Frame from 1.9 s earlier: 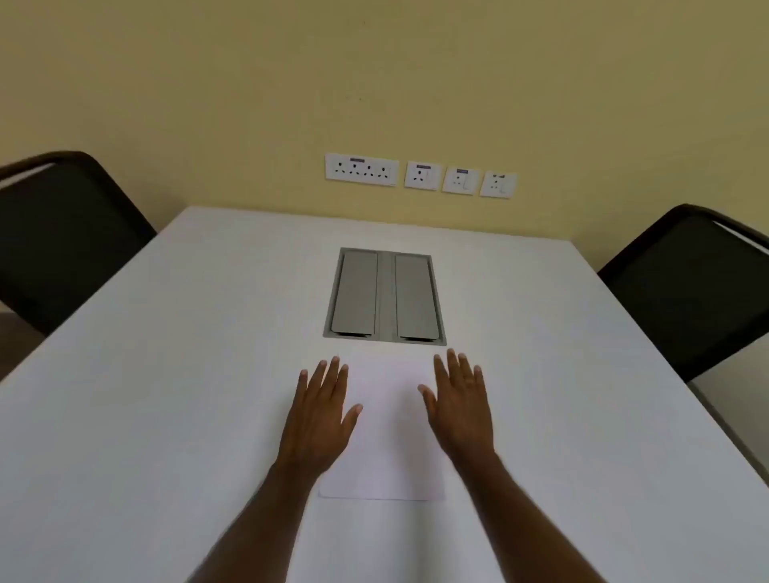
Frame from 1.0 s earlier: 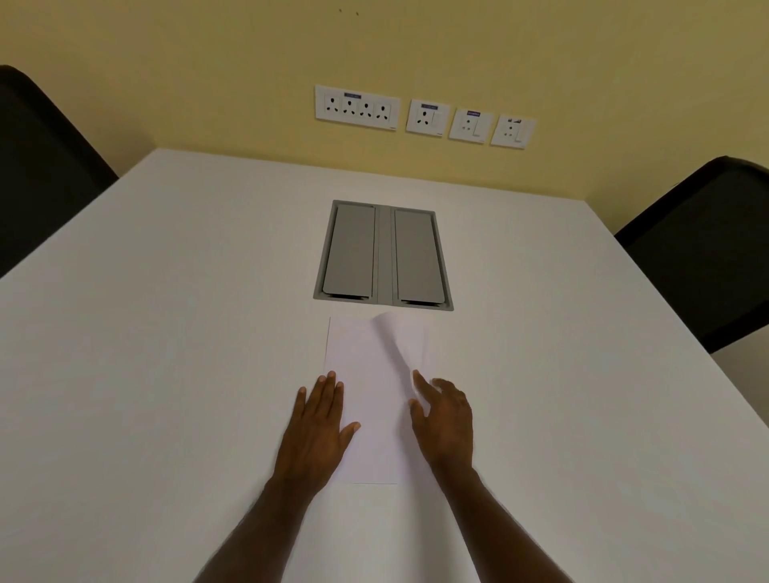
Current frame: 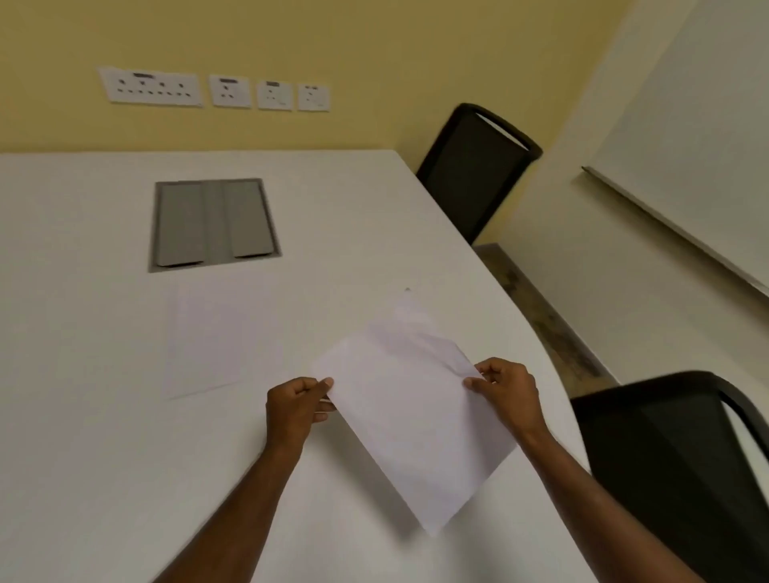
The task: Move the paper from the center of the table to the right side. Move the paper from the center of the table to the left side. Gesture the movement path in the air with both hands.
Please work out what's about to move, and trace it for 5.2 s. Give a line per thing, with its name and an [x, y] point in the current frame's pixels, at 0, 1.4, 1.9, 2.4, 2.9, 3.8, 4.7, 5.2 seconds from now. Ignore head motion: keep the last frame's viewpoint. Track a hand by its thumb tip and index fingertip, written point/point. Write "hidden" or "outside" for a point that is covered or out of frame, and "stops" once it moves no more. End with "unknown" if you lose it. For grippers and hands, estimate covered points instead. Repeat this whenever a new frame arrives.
white paper sheet: [415, 406] [447, 397] stops
white paper sheet: [221, 331] [221, 331] [221, 331] [221, 331] [214, 324] outside outside outside
left hand: [330, 383]/[327, 394] [344, 406]/[350, 425] [217, 335]/[201, 306] [205, 330]/[178, 312] [206, 330]/[174, 306] outside outside outside
right hand: [466, 381]/[469, 380] [440, 376]/[441, 359] [282, 319]/[285, 302] [256, 300]/[269, 280] [242, 301]/[240, 289] [97, 424]/[110, 428] outside outside

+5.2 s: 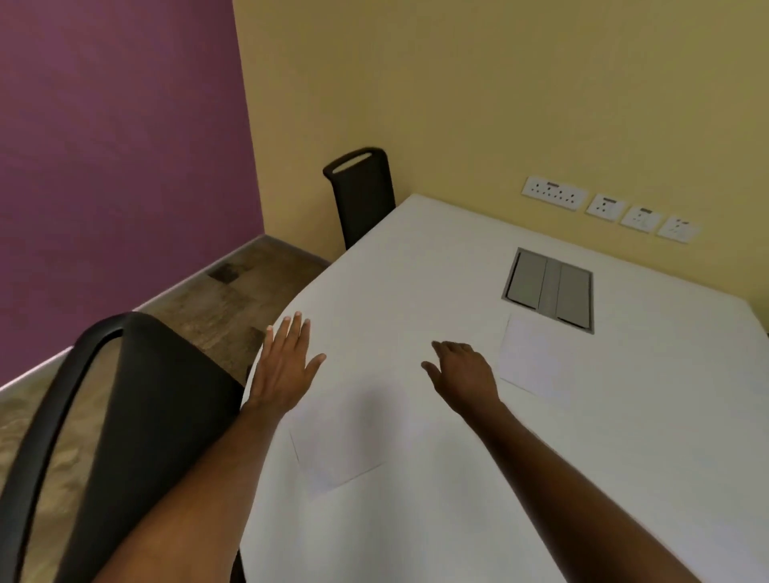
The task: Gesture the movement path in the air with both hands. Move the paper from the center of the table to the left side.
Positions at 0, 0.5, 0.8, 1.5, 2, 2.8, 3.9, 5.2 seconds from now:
left hand: [323, 349]/[303, 324] [208, 345]/[158, 268] outside outside outside [113, 4]/outside [419, 72]/[433, 51] [539, 297]/[564, 301]
right hand: [426, 362]/[437, 346] [350, 328]/[371, 252] [115, 300]/[165, 193] outside outside [163, 20]/outside [424, 77]/[452, 58] [551, 319]/[578, 332]

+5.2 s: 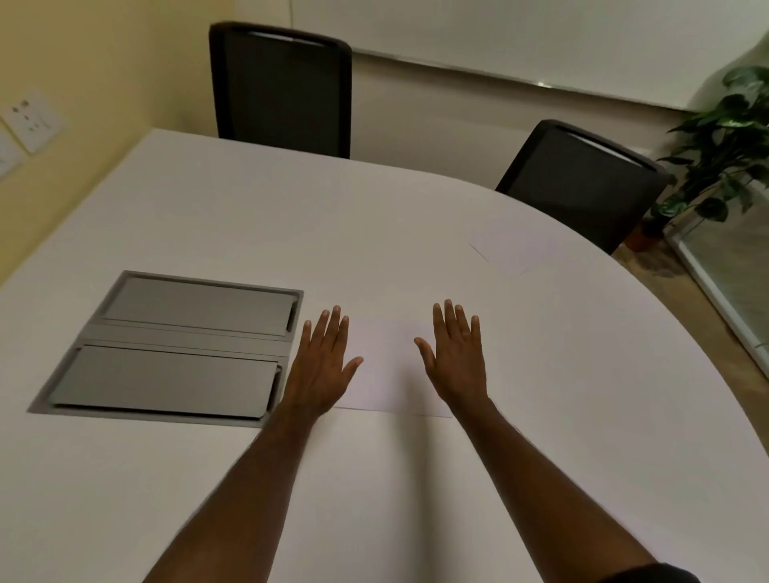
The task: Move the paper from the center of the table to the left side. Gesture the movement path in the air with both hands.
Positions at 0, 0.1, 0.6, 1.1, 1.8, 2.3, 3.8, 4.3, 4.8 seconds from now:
white paper sheet: [388, 367] [388, 367] [388, 367] [388, 367] [384, 365] [380, 365] outside outside outside
left hand: [359, 355]/[342, 319] [364, 363]/[348, 328] [360, 377]/[344, 346] [359, 378]/[344, 347] [360, 380]/[345, 346] [322, 330]/[319, 314] outside outside [87, 529]/outside
right hand: [421, 338]/[441, 306] [426, 344]/[440, 318] [438, 360]/[448, 342] [424, 358]/[435, 336] [437, 345]/[436, 337] [435, 337]/[428, 323] outside/[37, 578] outside [196, 534]/[250, 416]

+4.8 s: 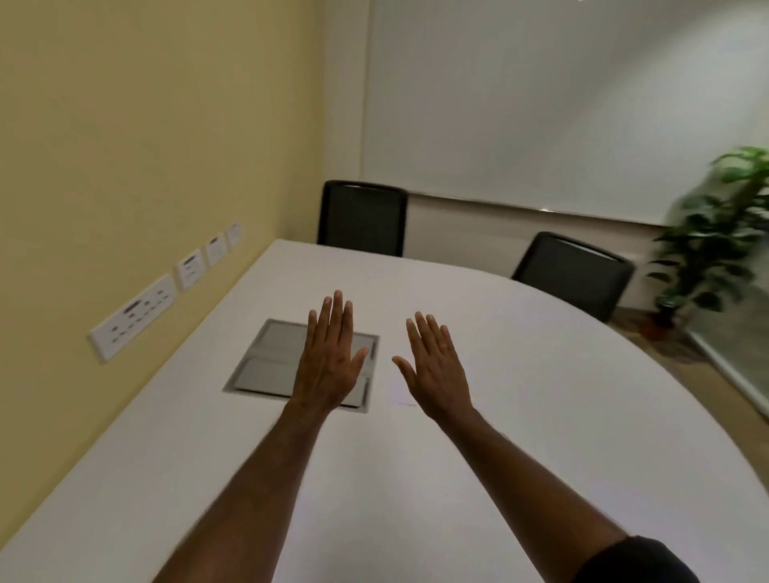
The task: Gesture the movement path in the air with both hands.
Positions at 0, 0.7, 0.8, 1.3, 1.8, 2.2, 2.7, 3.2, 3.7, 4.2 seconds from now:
left hand: [366, 346]/[344, 304] outside outside outside outside outside outside outside outside [699, 131]/[699, 111]
right hand: [398, 355]/[413, 321] outside outside unknown

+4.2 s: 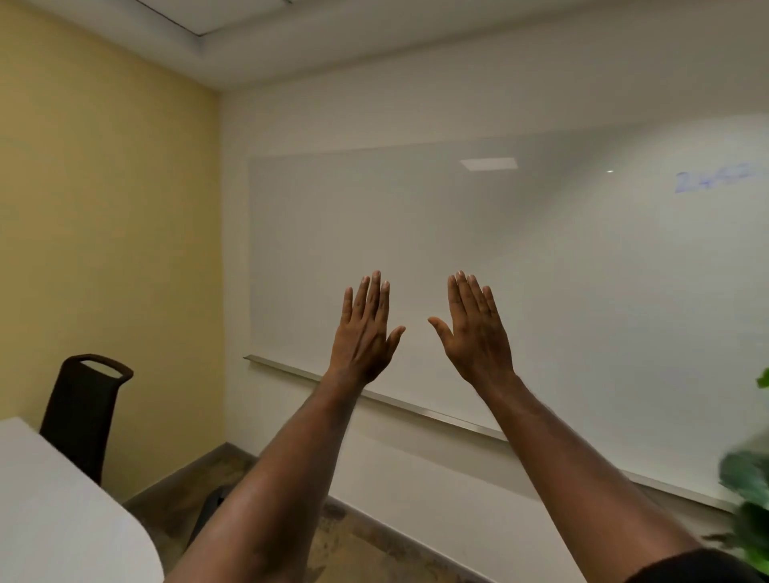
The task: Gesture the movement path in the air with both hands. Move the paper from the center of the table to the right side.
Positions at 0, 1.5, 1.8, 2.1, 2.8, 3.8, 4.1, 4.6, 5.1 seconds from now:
left hand: [400, 325]/[380, 284] [195, 294]/[175, 277] [119, 300]/[92, 283] [23, 304]/outside outside outside outside outside outside
right hand: [434, 318]/[456, 281] [216, 289]/[217, 272] [144, 293]/[143, 274] [59, 293]/[54, 276] outside outside outside outside outside

